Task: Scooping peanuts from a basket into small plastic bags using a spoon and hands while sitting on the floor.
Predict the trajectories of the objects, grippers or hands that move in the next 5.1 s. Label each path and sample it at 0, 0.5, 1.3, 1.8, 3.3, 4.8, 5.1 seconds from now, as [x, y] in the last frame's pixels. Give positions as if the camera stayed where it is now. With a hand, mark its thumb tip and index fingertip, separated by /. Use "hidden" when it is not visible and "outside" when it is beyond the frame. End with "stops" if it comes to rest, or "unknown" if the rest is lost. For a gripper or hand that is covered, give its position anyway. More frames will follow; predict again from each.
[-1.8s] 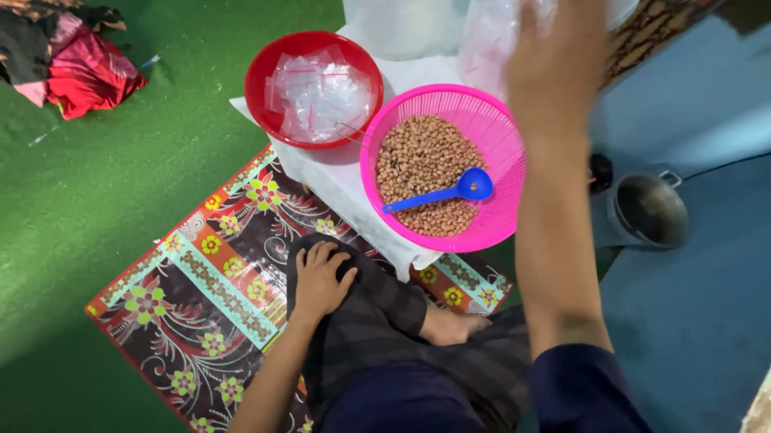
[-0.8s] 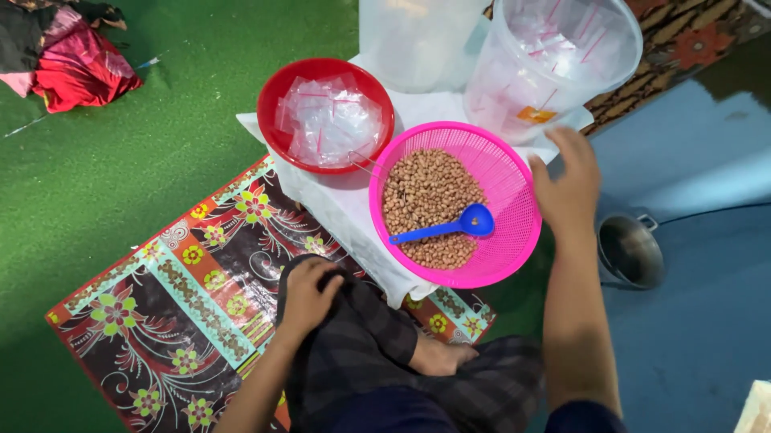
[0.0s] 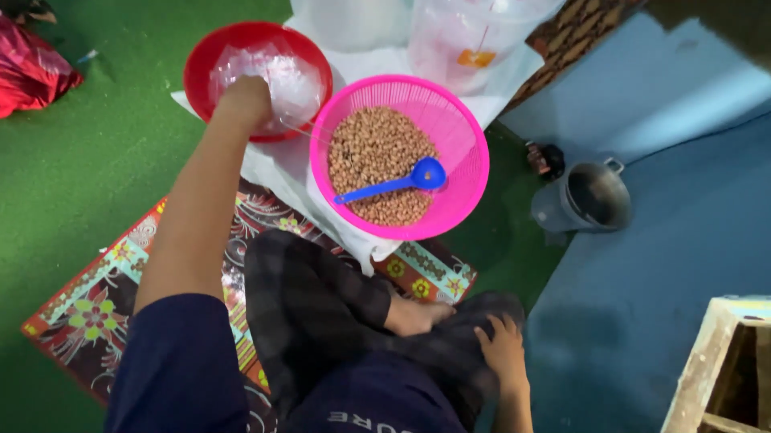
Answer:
small clear plastic bag: hidden hidden [243, 105] [369, 302] [385, 287] [378, 303] [381, 292]
left hand: [274, 121]/[259, 112] [277, 111]/[258, 97] [249, 106]/[251, 104] [352, 305]/[350, 297] [376, 306]/[371, 304] [377, 315]/[373, 307] [375, 299]/[378, 282]
right hand: [479, 332]/[490, 318] [418, 292]/[415, 276] [390, 302]/[395, 274] [367, 308]/[370, 280] [383, 305]/[386, 296] [393, 300]/[389, 296] [381, 316]/[381, 291]

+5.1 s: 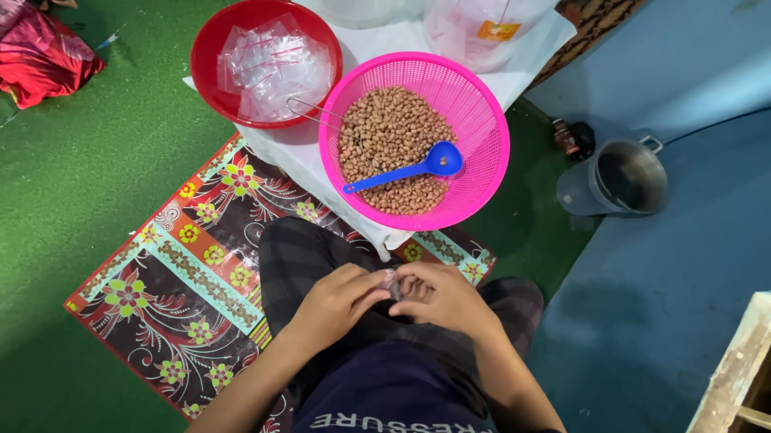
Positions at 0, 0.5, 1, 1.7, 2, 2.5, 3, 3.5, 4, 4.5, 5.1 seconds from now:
blue plastic spoon: [411, 171] [411, 171] [406, 161] [420, 165] [442, 133] [452, 167] [460, 179] [456, 170] [449, 169] [463, 190] [432, 167]
small clear plastic bag: [393, 285] [373, 269] [367, 273] [359, 272] [347, 242] [362, 175] [382, 167] [387, 168] [383, 171] [387, 191] [423, 273]
left hand: [387, 294]/[389, 277] [372, 276]/[374, 268] [362, 278]/[364, 268] [358, 282]/[359, 276] [345, 258]/[344, 252] [365, 185]/[362, 180] [387, 178]/[382, 175] [387, 180]/[377, 163] [389, 180]/[375, 160] [391, 184]/[387, 178] [424, 263]/[431, 248]
right hand: [395, 309]/[394, 283] [402, 212]/[400, 200] [388, 187]/[381, 164] [387, 176]/[381, 162] [440, 142]/[434, 123] [457, 177]/[454, 172] [480, 190]/[474, 188] [481, 197]/[477, 195] [478, 194]/[475, 191] [513, 191]/[532, 179] [427, 261]/[428, 257]

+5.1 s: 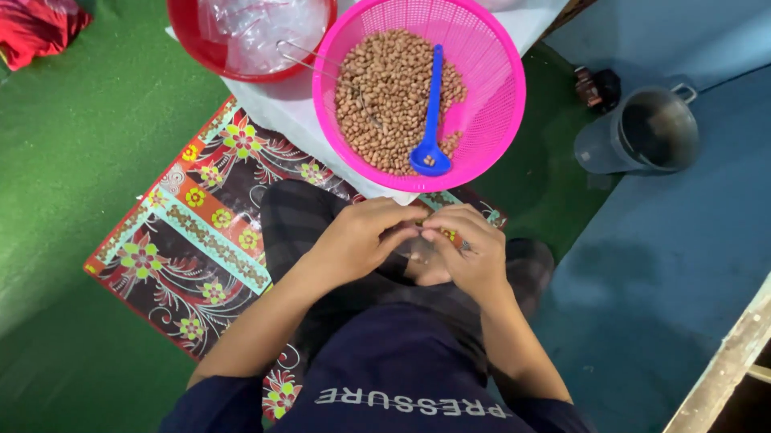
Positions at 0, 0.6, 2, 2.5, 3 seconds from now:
left hand: [418, 230]/[426, 214] [403, 238]/[406, 235] [339, 223]/[330, 212] [344, 220]/[334, 210] [344, 217]/[335, 206]
right hand: [422, 227]/[424, 223] [410, 236]/[408, 233] unknown

